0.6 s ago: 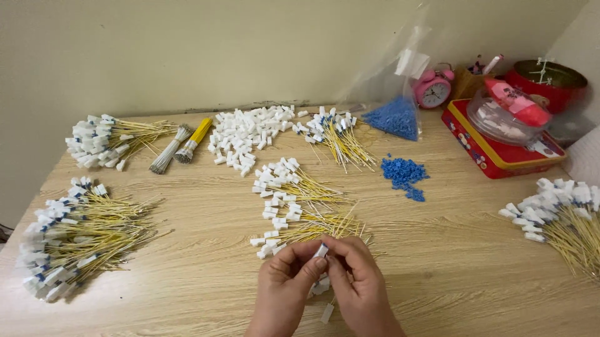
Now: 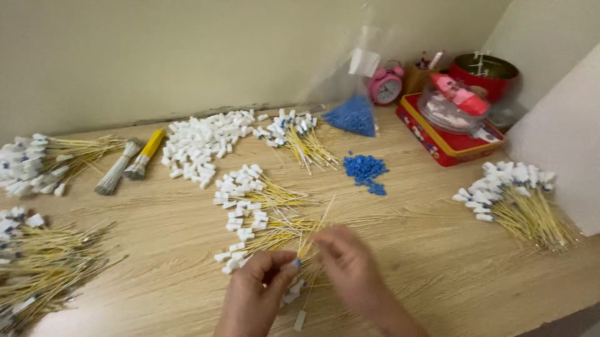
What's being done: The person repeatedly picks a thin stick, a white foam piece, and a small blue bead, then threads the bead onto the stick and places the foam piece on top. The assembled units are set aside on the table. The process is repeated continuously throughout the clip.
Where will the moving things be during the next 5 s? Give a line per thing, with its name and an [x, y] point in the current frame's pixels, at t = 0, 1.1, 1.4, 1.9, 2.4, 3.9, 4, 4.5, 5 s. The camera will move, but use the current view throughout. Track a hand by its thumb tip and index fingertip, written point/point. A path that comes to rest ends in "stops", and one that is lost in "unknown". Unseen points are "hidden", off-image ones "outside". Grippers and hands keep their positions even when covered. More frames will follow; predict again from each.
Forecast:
yellow wire with white connector and blue clip: [302, 255] [279, 272] [279, 272] [279, 272] hidden hidden hidden hidden hidden
yellow wire with white connector: hidden hidden hidden [268, 231] [276, 230] [298, 245] [300, 250] hidden hidden
small blue bead: hidden hidden hidden hidden [303, 247] [294, 251] [293, 258] hidden hidden
left hand: [293, 271]/[294, 258] [246, 238]/[246, 226] [258, 231]/[254, 228] [263, 236]/[262, 230] [264, 252]/[264, 234] [291, 266]/[290, 249] [291, 267]/[289, 248] [250, 245]/[251, 236] [237, 221]/[231, 211]
right hand: [324, 247]/[317, 233] [363, 199]/[367, 197] [356, 199]/[358, 192] [338, 195]/[341, 193] [308, 251]/[305, 238] [316, 247]/[308, 233] [342, 215]/[341, 204] [361, 190]/[367, 189] [367, 194]/[373, 192]

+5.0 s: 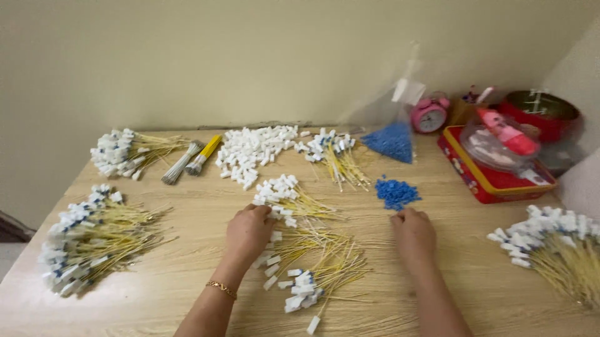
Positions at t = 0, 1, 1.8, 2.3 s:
yellow wire with white connector: [277, 214] [325, 210] [331, 225] [338, 240]
small blue bead: hidden [361, 228] [334, 222] [337, 241]
left hand: [272, 220]/[268, 211] [318, 224]/[319, 218] [332, 232]/[333, 223] [333, 249]/[334, 237]
right hand: [393, 217]/[400, 216] [369, 229]/[365, 223] [341, 229]/[336, 218] [356, 236]/[352, 226]

